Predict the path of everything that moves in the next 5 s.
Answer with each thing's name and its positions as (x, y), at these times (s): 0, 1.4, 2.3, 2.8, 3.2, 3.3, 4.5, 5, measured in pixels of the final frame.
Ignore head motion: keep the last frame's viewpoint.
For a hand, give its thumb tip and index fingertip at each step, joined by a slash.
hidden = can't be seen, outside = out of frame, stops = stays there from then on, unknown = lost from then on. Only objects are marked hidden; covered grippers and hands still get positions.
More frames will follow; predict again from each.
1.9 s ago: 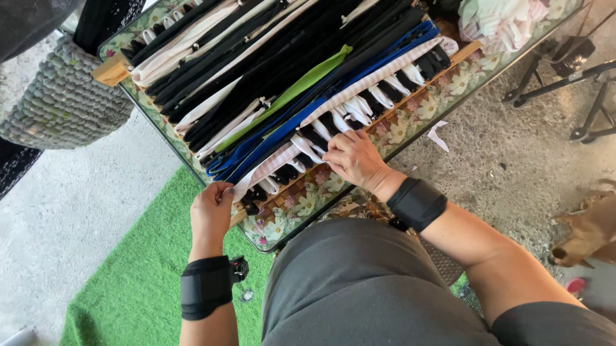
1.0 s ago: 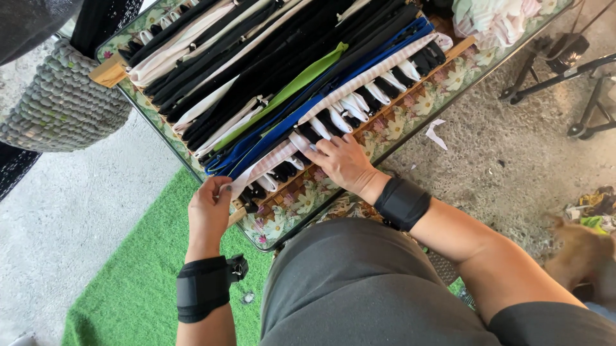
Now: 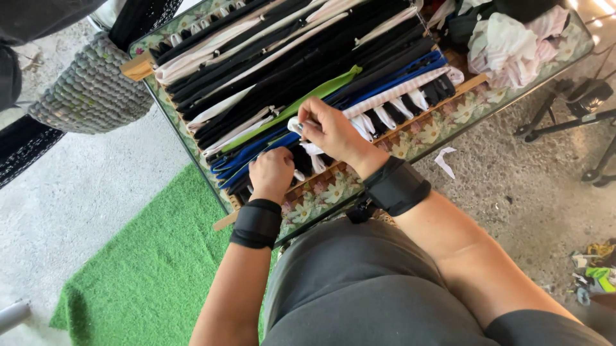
pink-striped, black and blue fabric weaving strip: (351, 112) (333, 123) (327, 119) (333, 112) (331, 115) (333, 115) (332, 121) (328, 120)
left hand: (290, 156)/(289, 155) (283, 168)/(268, 154) (231, 180)/(229, 177) (271, 159)/(272, 157) (284, 154)/(269, 160) (280, 153)/(268, 161) (267, 169)/(263, 163) (227, 190)/(226, 183)
right hand: (301, 127)/(304, 122) (282, 159)/(283, 148) (280, 156)/(280, 148) (283, 132)/(283, 122) (280, 140)/(277, 127) (279, 141)/(277, 129) (277, 166)/(274, 158) (286, 159)/(285, 161)

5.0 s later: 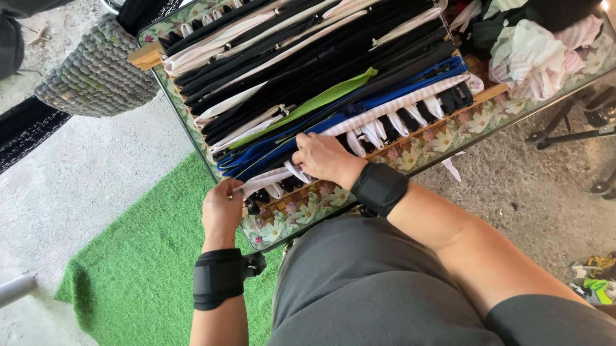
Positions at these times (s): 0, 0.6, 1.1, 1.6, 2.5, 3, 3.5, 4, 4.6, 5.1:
pink-striped, black and blue fabric weaving strip: (345, 126) (339, 129) (344, 124) (350, 124) (342, 131) (338, 131) (335, 128) (330, 127) (338, 128) (337, 129)
left hand: (240, 191)/(239, 183) (274, 163)/(281, 166) (291, 162)/(275, 158) (274, 160)/(269, 158) (268, 180)/(272, 170) (269, 176)/(264, 170) (229, 191)/(229, 187) (246, 167)/(250, 162) (278, 164)/(270, 166) (271, 170)/(266, 171)
right hand: (301, 164)/(299, 165) (282, 141)/(279, 133) (287, 152)/(283, 143) (290, 154)/(288, 147) (273, 177)/(269, 162) (274, 164)/(272, 155) (283, 160)/(287, 158) (257, 175)/(257, 155) (274, 151)/(276, 145) (277, 153)/(277, 147)

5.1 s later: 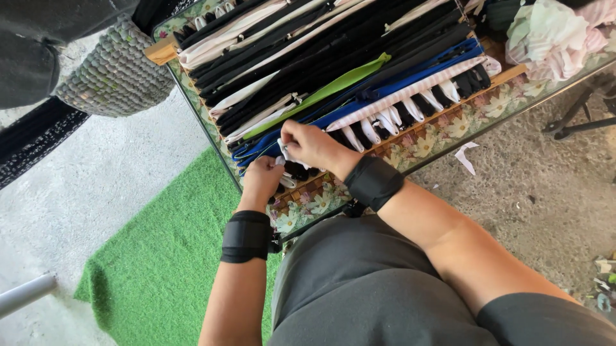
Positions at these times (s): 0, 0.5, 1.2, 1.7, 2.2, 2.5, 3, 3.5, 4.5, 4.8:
pink-striped, black and blue fabric weaving strip: (346, 120) (349, 120) (361, 115) (364, 114) (347, 123) (350, 123) (348, 122) (348, 121) (348, 116) (349, 123)
left hand: (281, 164)/(276, 165) (281, 167)/(276, 166) (286, 168)/(278, 165) (288, 163)/(292, 154) (282, 164)/(277, 162) (276, 166)/(274, 164) (287, 177)/(282, 168) (283, 173)/(279, 168) (263, 165)/(259, 166) (272, 166)/(271, 169)
right hand: (286, 146)/(287, 140) (287, 132)/(292, 128) (302, 122)/(307, 118) (307, 122)/(311, 119) (281, 155)/(280, 150) (286, 165)/(287, 165) (287, 160)/(290, 155) (285, 158)/(288, 154) (270, 168)/(269, 154) (282, 154)/(281, 149)

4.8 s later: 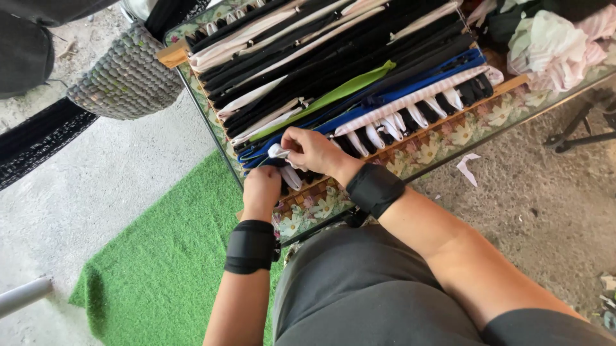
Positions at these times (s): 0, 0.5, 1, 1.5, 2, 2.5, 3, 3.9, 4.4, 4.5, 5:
left hand: (276, 168)/(275, 171) (271, 173)/(269, 170) (274, 177)/(269, 168) (255, 175)/(253, 173) (255, 183)/(253, 179) (265, 176)/(262, 181) (271, 182)/(270, 186) (267, 181)/(262, 184) (253, 193)/(248, 190) (257, 192)/(253, 190) (262, 193)/(258, 191)
right hand: (287, 155)/(286, 150) (283, 167)/(286, 164) (282, 174)/(285, 170) (290, 185)/(288, 181) (276, 187)/(280, 175) (275, 163)/(274, 156) (272, 169)/(270, 163) (274, 175)/(270, 172) (266, 180)/(261, 175) (265, 182)/(265, 180) (262, 185)/(260, 177)

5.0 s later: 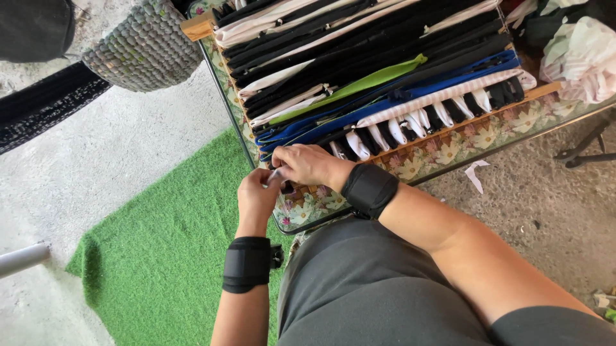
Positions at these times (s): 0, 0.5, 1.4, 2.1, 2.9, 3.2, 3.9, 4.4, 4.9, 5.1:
pink-striped, black and blue fabric weaving strip: (375, 118) (375, 118) (377, 116) (377, 113) (386, 107) (389, 108) (425, 97) (391, 118) (415, 106) (420, 103)
left hand: (277, 178)/(272, 176) (266, 176)/(263, 175) (271, 182)/(268, 178) (283, 172)/(284, 164) (310, 160)/(313, 157) (310, 157)/(308, 154) (348, 141)/(348, 140) (349, 147)/(350, 135) (386, 139)/(387, 124) (381, 141)/(380, 131)
right hand: (279, 170)/(278, 162) (278, 169)/(277, 165) (285, 174)/(285, 171) (322, 159)/(321, 151) (351, 144)/(346, 139) (352, 146)/(348, 138) (381, 128)/(376, 122) (401, 123)/(398, 120) (429, 131)/(421, 124) (463, 99)/(459, 92)

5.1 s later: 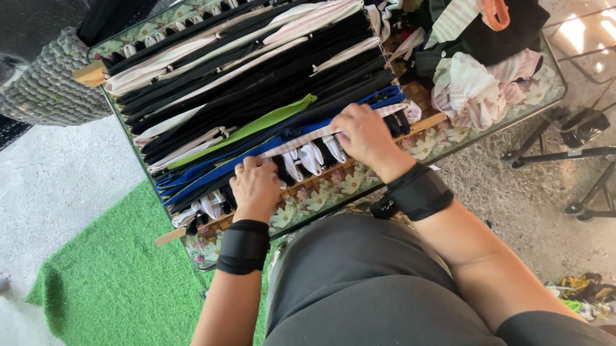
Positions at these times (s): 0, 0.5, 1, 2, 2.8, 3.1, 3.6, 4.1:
pink-striped, black and blue fabric weaving strip: (303, 140) (312, 140) (326, 135) (281, 151) (410, 64) (422, 66) (433, 68) (422, 85)
left hand: (274, 178)/(273, 168) (276, 185)/(274, 177) (306, 168)/(303, 164) (165, 215)/(163, 210) (296, 114)/(294, 103) (349, 121)/(357, 119) (372, 120)/(359, 123) (363, 133)/(354, 129)
right hand: (340, 136)/(335, 129) (353, 146)/(353, 145) (375, 142)/(378, 133) (370, 142)/(366, 128) (515, 48)/(508, 5) unknown

